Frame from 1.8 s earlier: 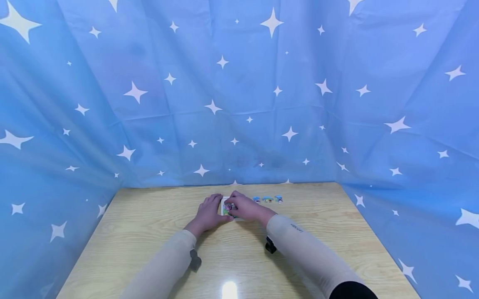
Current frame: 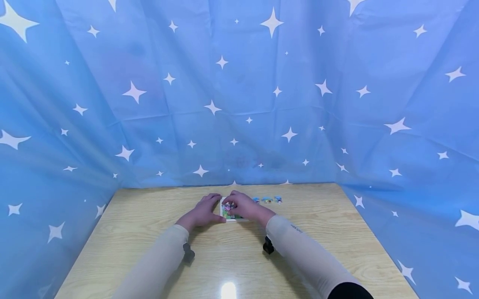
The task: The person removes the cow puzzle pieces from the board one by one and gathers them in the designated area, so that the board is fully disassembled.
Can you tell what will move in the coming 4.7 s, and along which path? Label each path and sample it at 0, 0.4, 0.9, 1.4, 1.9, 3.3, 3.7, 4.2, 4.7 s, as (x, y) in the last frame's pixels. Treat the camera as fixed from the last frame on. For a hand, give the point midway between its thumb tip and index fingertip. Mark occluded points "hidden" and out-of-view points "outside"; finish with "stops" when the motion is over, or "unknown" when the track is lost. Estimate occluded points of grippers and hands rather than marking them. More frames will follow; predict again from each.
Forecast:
pink cow-face puzzle piece: (228, 207) (228, 206) (238, 206) (250, 206) (256, 207) stops
right hand: (230, 209) (232, 209) (240, 206) (252, 208) (259, 208) stops

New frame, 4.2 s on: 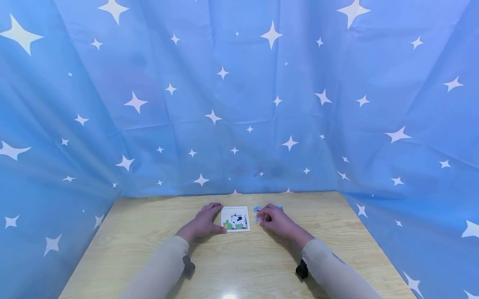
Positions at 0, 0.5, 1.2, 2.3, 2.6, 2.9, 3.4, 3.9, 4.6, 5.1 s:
white cow-body puzzle piece: (235, 218) (235, 218) (235, 218) (235, 220) (235, 219) (234, 218) (235, 218) (238, 215) (247, 214) (258, 215)
right hand: (263, 220) (260, 220) (241, 218) (238, 220) (238, 220) (238, 219) (241, 217) (243, 214) (253, 213) (264, 214)

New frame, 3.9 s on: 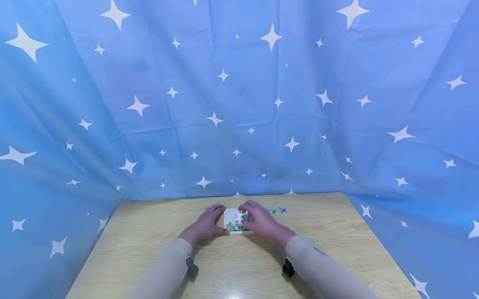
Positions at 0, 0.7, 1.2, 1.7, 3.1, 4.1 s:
white cow-body puzzle piece: (240, 217) (249, 216) (260, 216) (269, 218) (274, 221) (274, 222)
right hand: (245, 216) (255, 215) (266, 215) (276, 217) (280, 220) (281, 220)

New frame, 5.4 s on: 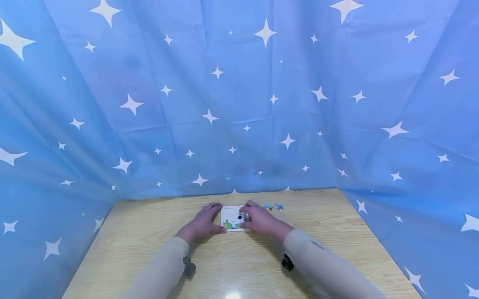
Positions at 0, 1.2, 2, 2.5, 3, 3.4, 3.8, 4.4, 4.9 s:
black-spotted puzzle piece: (242, 217) (242, 216) (242, 217) (252, 216) (268, 215) (276, 215) (282, 216) stops
right hand: (245, 219) (244, 221) (247, 218) (258, 217) (274, 216) (282, 215) (287, 217) stops

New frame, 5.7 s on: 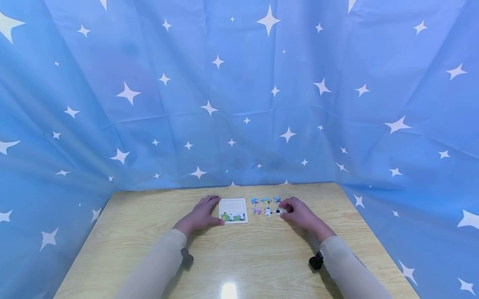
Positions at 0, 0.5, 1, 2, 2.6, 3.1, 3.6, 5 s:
right hand: (286, 212) (279, 208) (260, 211) (234, 217) stops

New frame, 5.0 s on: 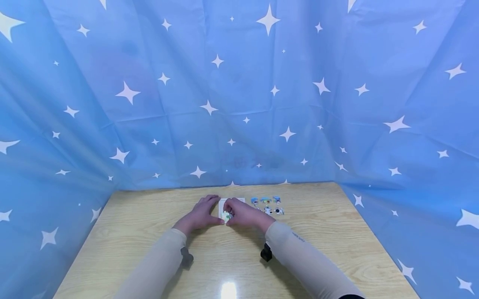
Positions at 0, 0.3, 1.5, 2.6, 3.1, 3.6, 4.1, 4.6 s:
green corner puzzle piece: (226, 216) (226, 216) (228, 215) (247, 216) (256, 217) (258, 222) stops
right hand: (231, 219) (231, 218) (233, 215) (253, 217) (263, 219) stops

